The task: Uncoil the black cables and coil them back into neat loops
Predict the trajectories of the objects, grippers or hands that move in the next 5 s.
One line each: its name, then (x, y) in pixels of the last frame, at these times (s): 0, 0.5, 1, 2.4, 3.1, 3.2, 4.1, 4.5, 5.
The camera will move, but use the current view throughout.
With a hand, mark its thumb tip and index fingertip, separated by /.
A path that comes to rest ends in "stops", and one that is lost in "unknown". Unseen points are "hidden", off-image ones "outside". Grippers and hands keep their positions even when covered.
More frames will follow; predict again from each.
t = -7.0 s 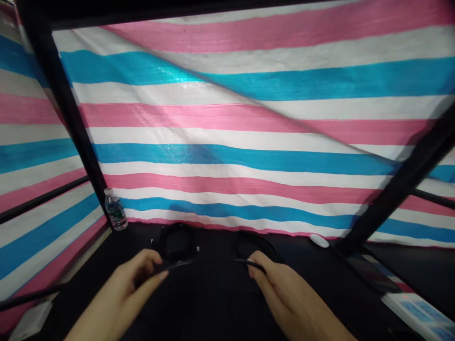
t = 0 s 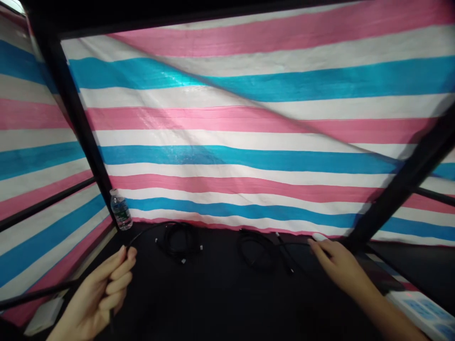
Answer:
black cable: hidden (211, 229) (219, 240) (233, 216) (226, 255) (223, 255) (217, 262) (225, 251) (231, 237)

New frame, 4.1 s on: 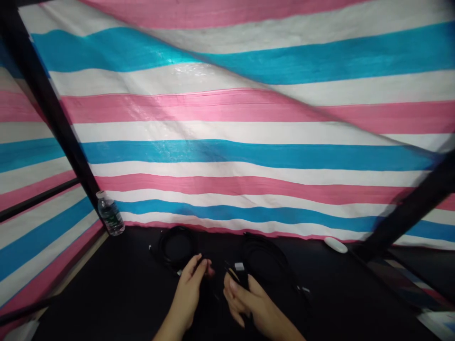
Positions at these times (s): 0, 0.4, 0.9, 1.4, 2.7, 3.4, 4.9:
black cable: (217, 279) (227, 267) (232, 258) (211, 281) (245, 258) (220, 283) (173, 242)
left hand: (209, 262)/(207, 261) (203, 265)/(201, 278) outside/(245, 295) (222, 269)/(226, 277) (211, 265)/(205, 260) (217, 265)/(210, 279) (167, 241)/(163, 241)
right hand: (229, 278)/(231, 295) (242, 251)/(243, 270) (267, 250)/(270, 283) (237, 271)/(247, 296) (259, 251)/(260, 268) (225, 267)/(229, 273) (216, 280)/(215, 280)

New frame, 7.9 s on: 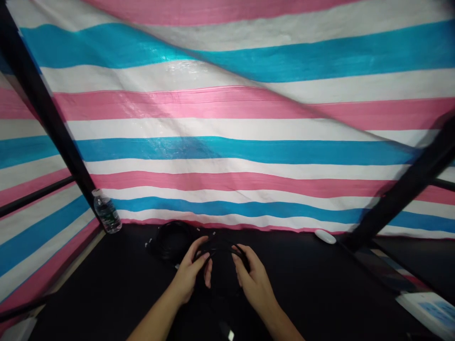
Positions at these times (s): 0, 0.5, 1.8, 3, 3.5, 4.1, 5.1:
black cable: (222, 265) (217, 265) (199, 274) (230, 282) (226, 274) (231, 283) hidden
right hand: (233, 255)/(233, 247) (242, 246)/(240, 245) (247, 257)/(237, 272) (260, 304)/(264, 318) outside (249, 270)/(251, 289) unknown

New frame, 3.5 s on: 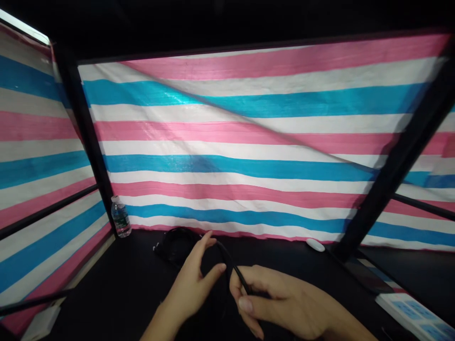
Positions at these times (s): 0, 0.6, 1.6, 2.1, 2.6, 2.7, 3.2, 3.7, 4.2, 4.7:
black cable: (226, 254) (229, 257) hidden hidden (226, 212) (234, 231) (235, 261) (245, 260) (246, 247) (197, 259)
left hand: (220, 265)/(212, 234) (232, 265)/(224, 292) unknown
right hand: (234, 301)/(245, 312) (242, 250)/(244, 264) unknown

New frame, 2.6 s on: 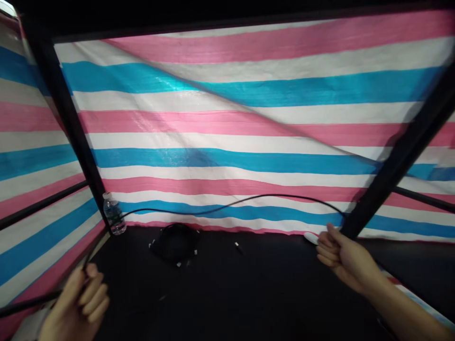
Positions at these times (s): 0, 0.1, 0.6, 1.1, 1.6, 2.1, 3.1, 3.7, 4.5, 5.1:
black cable: (224, 207) (232, 228) (232, 258) (243, 257) (245, 244) (192, 259) (209, 234) (210, 251) (216, 257) (217, 271)
right hand: (323, 221)/(332, 247) (307, 227)/(314, 254) (292, 247)/(299, 277) (302, 244)/(312, 263) (291, 251)/(285, 232) (289, 242)/(294, 253) (263, 244)/(258, 235) (228, 255)/(226, 264) (240, 248)/(230, 257) (228, 261)/(221, 248)

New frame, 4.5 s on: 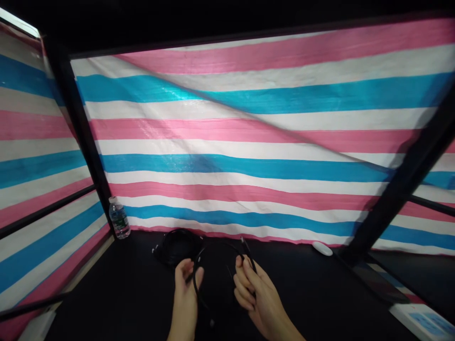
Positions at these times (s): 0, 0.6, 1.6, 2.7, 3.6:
black cable: (220, 265) (221, 280) (227, 285) (227, 292) (228, 306)
left hand: (199, 266)/(194, 265) (210, 265)/(218, 278) (216, 273)/(224, 282) (200, 265)/(221, 284) (230, 302)/(221, 317)
right hand: (244, 257)/(234, 266) (232, 270)/(225, 256) (228, 270)/(230, 262) (230, 265)/(237, 270) (232, 298)/(217, 269)

